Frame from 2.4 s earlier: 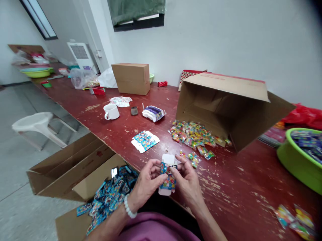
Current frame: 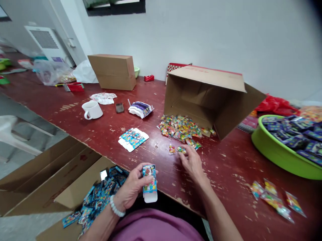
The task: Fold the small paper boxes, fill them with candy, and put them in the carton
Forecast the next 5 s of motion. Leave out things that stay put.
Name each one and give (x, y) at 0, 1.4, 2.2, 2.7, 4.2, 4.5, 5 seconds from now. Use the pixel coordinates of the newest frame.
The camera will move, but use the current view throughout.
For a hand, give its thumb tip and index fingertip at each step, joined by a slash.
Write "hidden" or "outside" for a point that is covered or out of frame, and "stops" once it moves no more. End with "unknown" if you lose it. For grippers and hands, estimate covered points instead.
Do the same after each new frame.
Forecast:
small blue printed paper box: (149, 181) (162, 180) (159, 180) (155, 183) hidden hidden hidden
left hand: (155, 176)/(153, 166) (169, 179)/(168, 165) (161, 165)/(161, 161) (156, 162)/(165, 163) (124, 154)/(123, 149) (139, 144)/(133, 141) (136, 144)/(133, 143)
right hand: (177, 154)/(177, 149) (169, 166)/(169, 169) (163, 170)/(164, 170) (162, 173)/(160, 175) (163, 165)/(165, 155) stops

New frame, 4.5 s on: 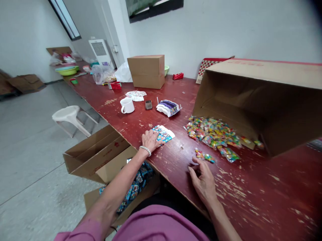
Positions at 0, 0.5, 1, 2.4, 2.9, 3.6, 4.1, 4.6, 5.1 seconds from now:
small blue printed paper box: (163, 134) (161, 137) (171, 189) (182, 184) (179, 185) (176, 183) (178, 185) (193, 176) (182, 163)
small green candy packet: (209, 159) (209, 159) (209, 159) (209, 159) (209, 159) (209, 159) (209, 159) (210, 157) (201, 169)
left hand: (165, 141)/(159, 136) (163, 140)/(160, 139) (177, 202)/(186, 202) (181, 173)/(180, 173) (178, 169)/(182, 167) (177, 163)/(188, 167) (184, 166)/(185, 162) (194, 177)/(196, 161) (191, 165)/(182, 152)
right hand: (192, 168)/(192, 159) (191, 166)/(193, 158) (179, 170)/(175, 163) (188, 169)/(186, 171) (188, 172)/(186, 173) (184, 171)/(181, 174) (196, 161)/(193, 159) (210, 158)/(212, 160) (206, 171)/(206, 168)

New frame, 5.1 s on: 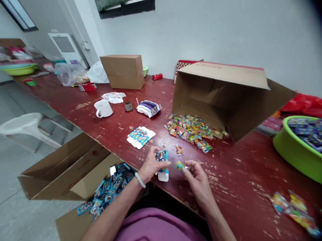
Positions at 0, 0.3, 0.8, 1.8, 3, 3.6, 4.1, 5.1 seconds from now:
small blue printed paper box: (163, 163) (160, 160) (169, 182) (164, 181) (160, 182) (149, 184) hidden hidden
small blue printed paper box: (141, 137) (141, 137) (141, 137) (141, 137) (141, 137) (141, 137) (141, 137) (157, 174)
small green candy packet: (180, 165) (169, 177) hidden hidden hidden hidden hidden hidden
left hand: (171, 163)/(163, 152) (163, 154)/(156, 148) (173, 193)/(178, 178) (165, 163)/(169, 167) (164, 163)/(173, 163) (153, 165)/(157, 162) (130, 157)/(130, 151) (157, 180)/(158, 174)
right hand: (183, 167)/(184, 164) (172, 178)/(171, 175) (179, 169)/(178, 166) (171, 172)/(169, 168) (166, 175)/(164, 173) (147, 196)/(149, 164) (163, 169)/(163, 161) (168, 163)/(167, 158)

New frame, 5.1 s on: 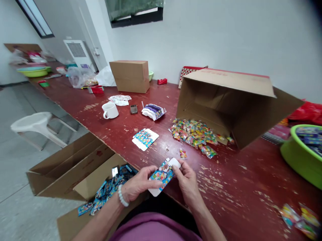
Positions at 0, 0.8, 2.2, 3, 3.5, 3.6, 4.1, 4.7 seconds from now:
small blue printed paper box: (163, 176) (163, 179) (170, 192) (175, 176) (174, 188) (174, 189) (170, 190) (174, 190)
left hand: (162, 182)/(163, 176) (174, 185)/(175, 187) (181, 209)/(177, 204) (173, 178)/(168, 161) (173, 176)/(173, 177) (174, 175)/(171, 173) (168, 167)/(179, 170) (172, 169)/(183, 171)
right hand: (173, 165)/(172, 160) (172, 176)/(165, 169) (177, 186)/(177, 183) (180, 173)/(180, 161) (179, 172)/(179, 166) (178, 173)/(178, 170) (178, 177)/(176, 181) (177, 174)/(179, 179)

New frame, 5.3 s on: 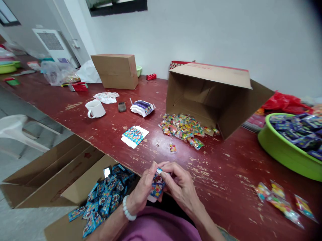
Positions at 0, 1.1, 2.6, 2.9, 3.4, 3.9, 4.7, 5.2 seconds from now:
small blue printed paper box: (157, 184) (156, 183) (151, 170) (159, 184) (159, 175) (154, 176) stops
small orange candy packet: (173, 148) (173, 148) (162, 168) (164, 171) hidden hidden hidden hidden
left hand: (157, 164)/(168, 164) (157, 162)/(167, 165) (152, 170)/(145, 163) (164, 190)/(167, 177) (166, 176)/(167, 164) (154, 160)/(159, 162) (155, 160)/(163, 158) (154, 160)/(165, 165)
right hand: (163, 173)/(162, 176) (164, 173)/(161, 174) (168, 168)/(163, 171) (167, 165)/(165, 156) (171, 164)/(168, 153) (164, 168)/(162, 165) (159, 170)/(159, 170) (157, 166)/(158, 167)

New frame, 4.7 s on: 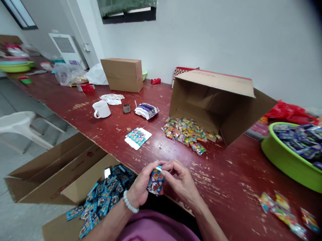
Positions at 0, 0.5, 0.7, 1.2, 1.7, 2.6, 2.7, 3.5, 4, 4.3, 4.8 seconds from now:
small blue printed paper box: (156, 181) (156, 180) (156, 181) (150, 180) (134, 179) hidden hidden hidden hidden hidden hidden
small blue printed paper box: (138, 137) (138, 137) (138, 137) (138, 137) (138, 137) (138, 137) (141, 137) (150, 192) (152, 185) (153, 187) (152, 193)
left hand: (158, 162)/(166, 161) (157, 162)/(167, 167) (158, 163)/(167, 170) (153, 163)/(158, 163) (138, 170)/(139, 164) (144, 144)/(138, 140) (143, 144)/(138, 139) (153, 204)/(166, 200) (154, 181)/(169, 180) (157, 185)/(168, 190) (166, 205)/(163, 205)
right hand: (162, 172)/(162, 172) (160, 168)/(160, 169) (160, 169)/(161, 170) (152, 193)/(154, 166) (144, 192)/(151, 161) (164, 171)/(161, 168) (163, 170)/(161, 168) (160, 174)/(158, 162) (162, 177)/(163, 164) (162, 182)/(159, 178) (162, 189)/(160, 181)

